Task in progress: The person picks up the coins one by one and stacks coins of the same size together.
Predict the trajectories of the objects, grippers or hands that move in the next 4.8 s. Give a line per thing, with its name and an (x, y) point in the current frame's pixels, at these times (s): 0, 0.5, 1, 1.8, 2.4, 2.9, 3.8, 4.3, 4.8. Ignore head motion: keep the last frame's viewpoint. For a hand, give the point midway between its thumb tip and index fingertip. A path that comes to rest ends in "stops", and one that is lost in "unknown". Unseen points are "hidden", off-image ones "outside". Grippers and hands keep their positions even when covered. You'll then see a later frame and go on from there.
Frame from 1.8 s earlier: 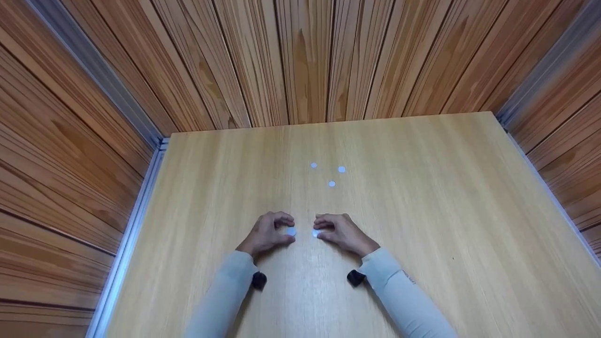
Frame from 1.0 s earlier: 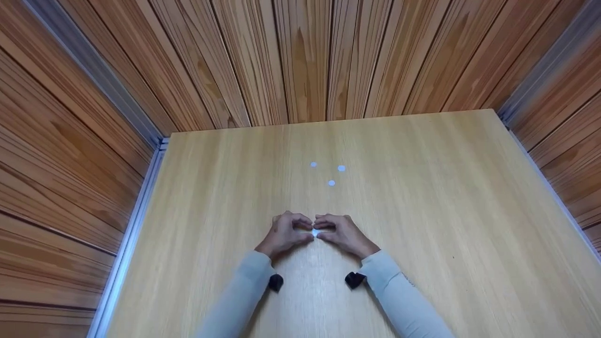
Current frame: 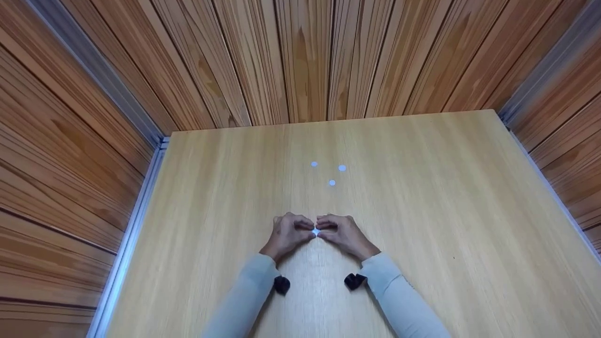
right hand: (322, 229) (321, 229) (325, 221) (347, 188) (351, 175) (350, 169) stops

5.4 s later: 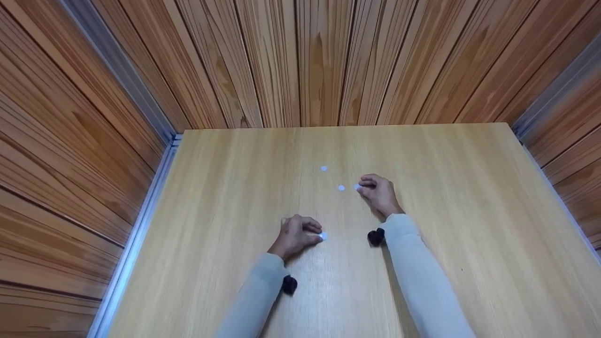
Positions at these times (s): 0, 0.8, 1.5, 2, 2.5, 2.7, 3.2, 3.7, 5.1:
large silver coin: (358, 188) (356, 200) (351, 210) (343, 219) (341, 223) (339, 225) (336, 227) (331, 230) (328, 234)
right hand: (364, 185) (363, 197) (357, 206) (349, 215) (346, 220) (345, 221) (342, 224) (336, 228) (333, 233)

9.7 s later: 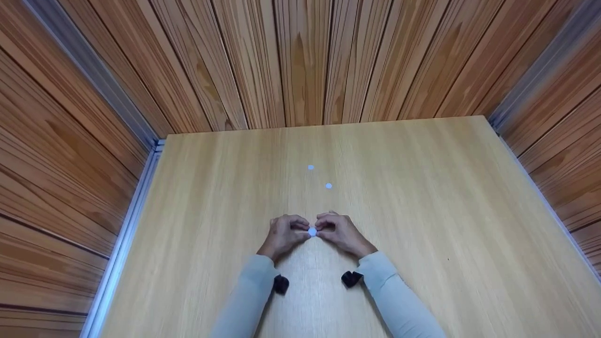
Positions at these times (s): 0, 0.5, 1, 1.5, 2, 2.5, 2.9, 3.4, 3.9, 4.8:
right hand: (320, 232) (320, 231) (319, 231) (319, 232) (319, 232) (321, 227) (324, 219) (327, 203) (325, 195) (319, 174)

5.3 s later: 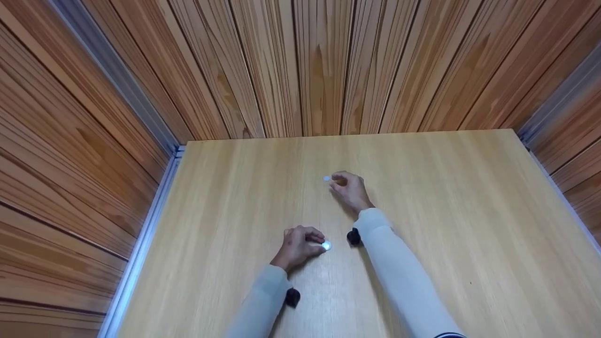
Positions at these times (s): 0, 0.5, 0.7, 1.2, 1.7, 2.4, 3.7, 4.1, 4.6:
small silver coin: (327, 178) (326, 178) (326, 178) (326, 178) (326, 180) (328, 188) (329, 192) (330, 194) (330, 199)
right hand: (335, 181) (332, 178) (332, 178) (330, 178) (329, 180) (331, 187) (333, 190) (333, 193) (334, 198)

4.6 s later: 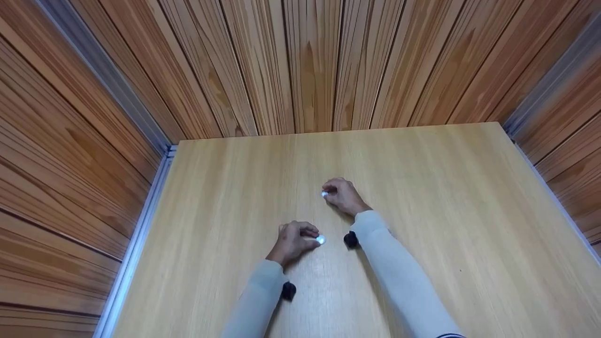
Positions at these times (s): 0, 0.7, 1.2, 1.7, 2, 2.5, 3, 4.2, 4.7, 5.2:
small silver coin: (324, 193) (329, 199) (332, 203) (336, 207) (338, 211) (340, 217) (342, 224) (344, 234) stops
right hand: (327, 193) (331, 199) (335, 202) (339, 208) (341, 212) (343, 217) (345, 224) (346, 234) stops

